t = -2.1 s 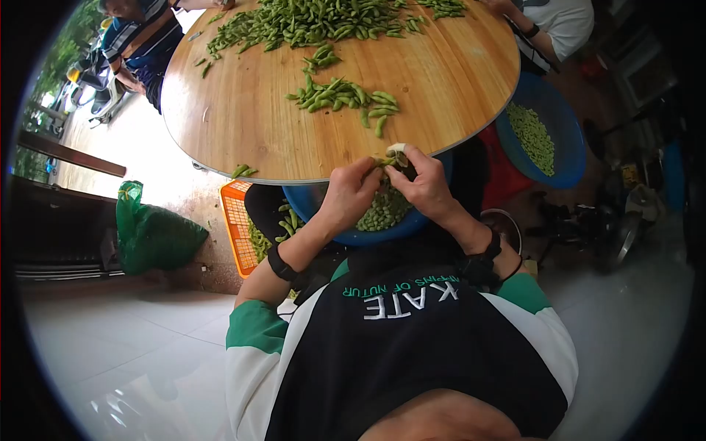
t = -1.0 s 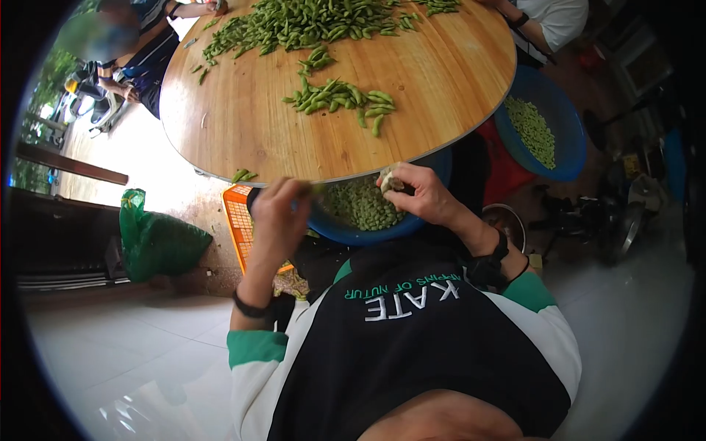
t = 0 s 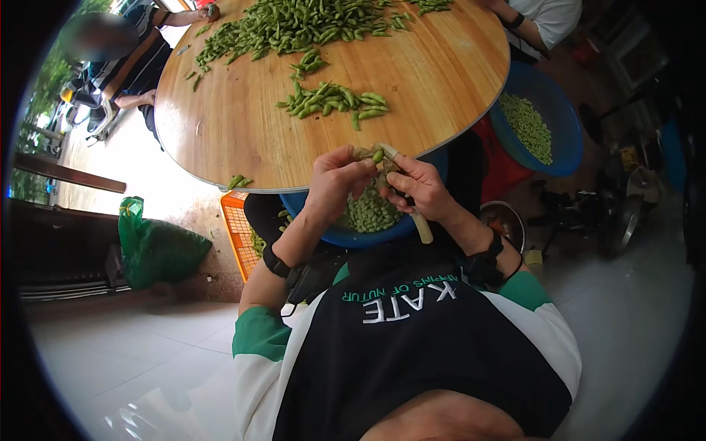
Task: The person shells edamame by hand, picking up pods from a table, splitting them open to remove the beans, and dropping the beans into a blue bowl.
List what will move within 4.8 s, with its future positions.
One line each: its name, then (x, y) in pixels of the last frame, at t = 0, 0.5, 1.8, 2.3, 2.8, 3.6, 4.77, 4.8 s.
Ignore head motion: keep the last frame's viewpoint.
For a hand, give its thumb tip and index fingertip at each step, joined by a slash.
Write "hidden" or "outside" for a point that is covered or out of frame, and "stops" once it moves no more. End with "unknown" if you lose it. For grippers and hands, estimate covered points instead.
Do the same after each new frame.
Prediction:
small knife with cream handle: (418, 220) (422, 215) (423, 215) (414, 213) (408, 217) (428, 223) (411, 241) (412, 241)
green edamame pod: (377, 157) (371, 157) (382, 182) (373, 170) (375, 167) (363, 170) (370, 177) (370, 177)
left hand: (369, 160)/(370, 164) (362, 161)/(366, 162) (372, 181)/(378, 179) (374, 175)/(376, 173) (371, 172)/(374, 164) (361, 170)/(359, 164) (366, 184)/(369, 178) (367, 184)/(369, 178)
right hand: (392, 176)/(374, 159) (396, 166)/(383, 146) (392, 180)/(383, 179) (381, 173)/(381, 173) (392, 167)/(389, 165) (400, 163)/(385, 176) (384, 195)/(369, 171) (384, 195)/(369, 172)

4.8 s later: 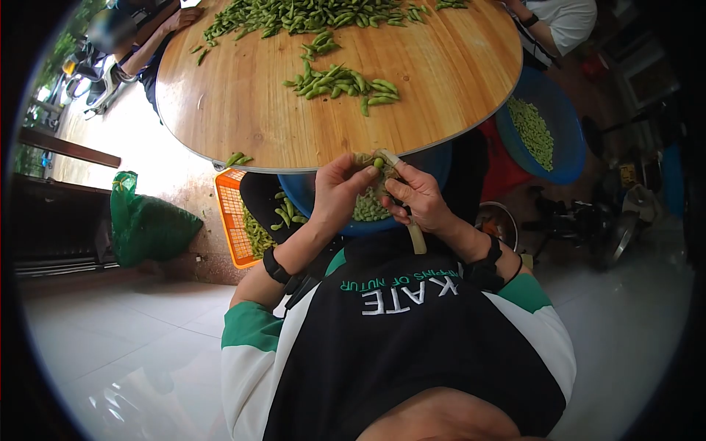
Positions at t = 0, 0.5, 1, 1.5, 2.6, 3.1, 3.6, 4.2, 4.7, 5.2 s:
small knife with cream handle: (415, 233) (415, 225) (431, 221) (432, 213) (413, 208) (421, 210) (429, 218) (435, 218) (441, 212) (426, 218)
green edamame pod: (378, 163) (380, 174) (323, 180) hidden hidden hidden hidden hidden hidden hidden
green edamame pod: hidden hidden hidden hidden (382, 137) (386, 145) (390, 154) (387, 149) (396, 152) hidden
left hand: (373, 170)/(375, 165) (370, 169)/(373, 164) (324, 184)/(324, 174) (326, 79)/(321, 74) (372, 141)/(375, 136) (371, 145)/(375, 142) (382, 168)/(371, 161) (383, 148)/(385, 146) (382, 161)/(387, 146) (325, 125)/(318, 122)
right hand: (391, 183)/(376, 158) (390, 185)/(375, 164) (396, 177)/(389, 162) (402, 171)/(396, 163) (398, 154)/(378, 139) (401, 159)/(387, 155) (408, 166)/(386, 150) (398, 168)/(387, 149) (411, 163)/(398, 146) (391, 168)/(378, 155)

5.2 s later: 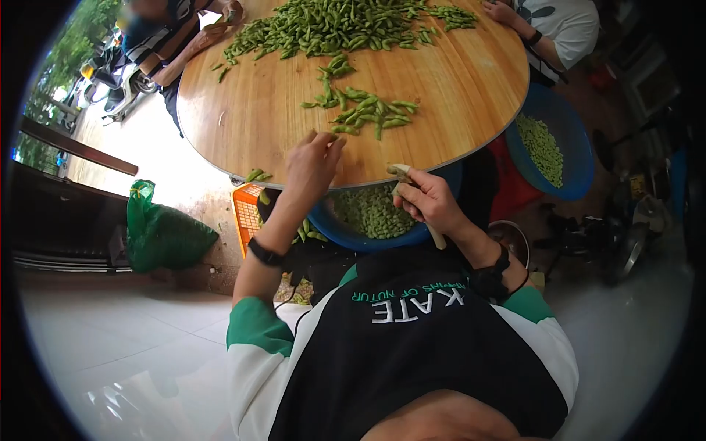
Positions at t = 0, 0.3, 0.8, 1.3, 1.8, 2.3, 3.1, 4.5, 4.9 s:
small knife with cream handle: (435, 235) (438, 234) (419, 226) (420, 229) (433, 228) (430, 233) (428, 236) hidden (437, 237)
green edamame pod: (345, 130) (339, 126) (383, 169) (382, 172) (390, 173) (395, 180) (386, 180) hidden hidden
green edamame pod: hidden hidden hidden hidden hidden hidden hidden (310, 100) (291, 120)
left hand: (341, 146)/(334, 143) (343, 130)/(331, 127) (374, 171)/(372, 167) (374, 173)/(376, 169) (387, 169)/(388, 165) (387, 188)/(391, 176) (382, 180)/(383, 174) (311, 105)/(309, 104) (297, 121)/(293, 116)
right hand: (402, 187)/(390, 174) (407, 185)/(396, 174) (396, 177)/(380, 172) (393, 182)/(378, 169) (405, 181)/(394, 166) (407, 183)/(388, 176) (399, 193)/(385, 180) (391, 207)/(385, 192) (397, 197)/(389, 179)

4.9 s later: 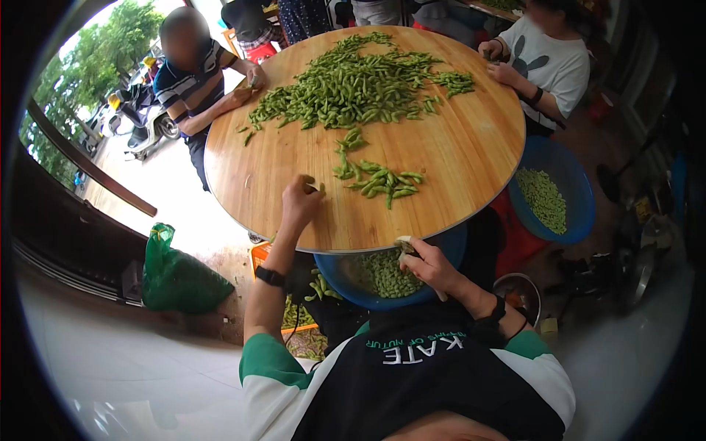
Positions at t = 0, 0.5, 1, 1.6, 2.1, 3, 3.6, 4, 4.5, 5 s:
small knife with cream handle: (440, 292) (423, 285) stops
green edamame pod: (312, 189) (393, 232) (392, 238) (394, 233) (395, 241) hidden hidden hidden hidden hidden
left hand: (317, 190)/(314, 185) (388, 238)/(389, 236) (386, 242)/(387, 238) (388, 237)/(392, 231) (388, 243)/(390, 235) (352, 255)/(351, 251) (362, 195)/(360, 185) (360, 199)/(359, 190) (394, 239)/(390, 235) (391, 245)/(390, 237)
right hand: (405, 259)/(398, 244) (402, 249)/(393, 231) (400, 251)/(390, 230) (404, 251)/(392, 231) (406, 256)/(393, 235) (409, 261)/(404, 252) (413, 242)/(402, 232) (407, 240)/(397, 233) (407, 242)/(395, 241) (407, 248)/(391, 239)

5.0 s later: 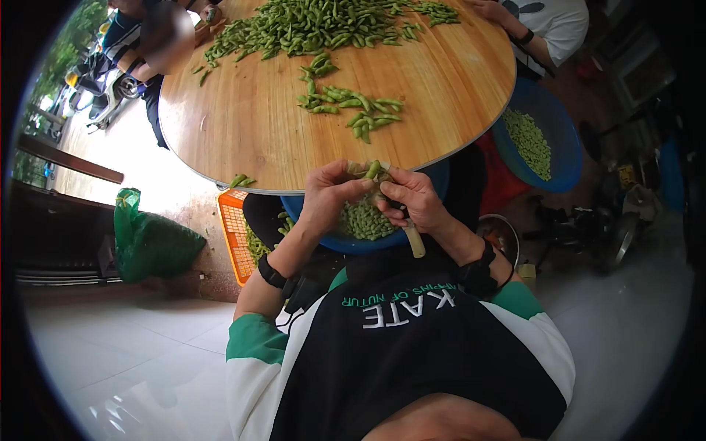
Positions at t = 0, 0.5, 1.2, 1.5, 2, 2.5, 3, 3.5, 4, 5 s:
small knife with cream handle: (410, 232) (415, 235) (412, 220) (410, 222) (409, 225) (411, 223) (419, 230) (427, 236) (434, 242) (416, 232)
green edamame pod: (373, 171) (379, 171) (384, 176) (383, 175) (386, 182) (381, 185) (384, 191) hidden hidden hidden
green edamame pod: hidden hidden hidden hidden hidden hidden hidden hidden (309, 88) (383, 163)
left hand: (368, 182)/(366, 172) (368, 183)/(363, 176) (371, 184)/(370, 198) (375, 192)/(365, 197) (375, 196)/(368, 197) (372, 184)/(369, 198) (376, 205)/(370, 193) (294, 214)/(292, 207) (319, 110)/(322, 100) (370, 168)/(378, 170)
right hand: (387, 185)/(368, 175) (392, 178)/(375, 174) (393, 178)/(389, 177) (386, 181)/(385, 182) (390, 191)/(383, 186) (388, 186)/(383, 182) (394, 191)/(393, 178) (384, 212)/(381, 199) (389, 204)/(384, 190) (404, 180)/(382, 165)

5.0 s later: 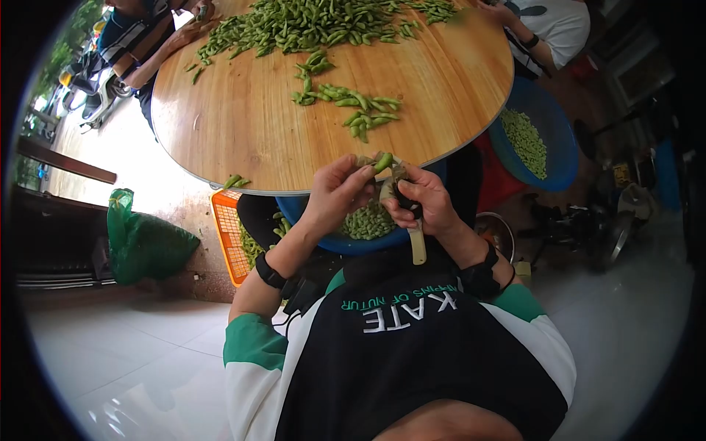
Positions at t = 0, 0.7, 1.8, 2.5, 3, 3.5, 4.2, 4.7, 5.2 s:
small knife with cream handle: (416, 234) (415, 235) (416, 250) hidden hidden hidden hidden (426, 238) (409, 225)
green edamame pod: (382, 163) (380, 169) (374, 182) (381, 186) (380, 197) (372, 199) hidden hidden hidden
green edamame pod: hidden hidden hidden hidden hidden hidden hidden (319, 105) (374, 154)
left hand: (369, 169)/(376, 170) (366, 176)/(369, 177) (366, 192)/(361, 190) (377, 198)/(374, 203) (381, 212)/(381, 208) (366, 198)/(369, 200) (263, 185)/(263, 175) (310, 110)/(309, 98) (361, 161)/(363, 158)
right hand: (404, 181)/(381, 165) (395, 184)/(374, 171) (388, 194)/(374, 187) (380, 196)/(385, 167) (381, 203)/(381, 185) (377, 213)/(380, 198) (372, 210)/(379, 200) (385, 198)/(379, 180) (390, 173)/(369, 162)

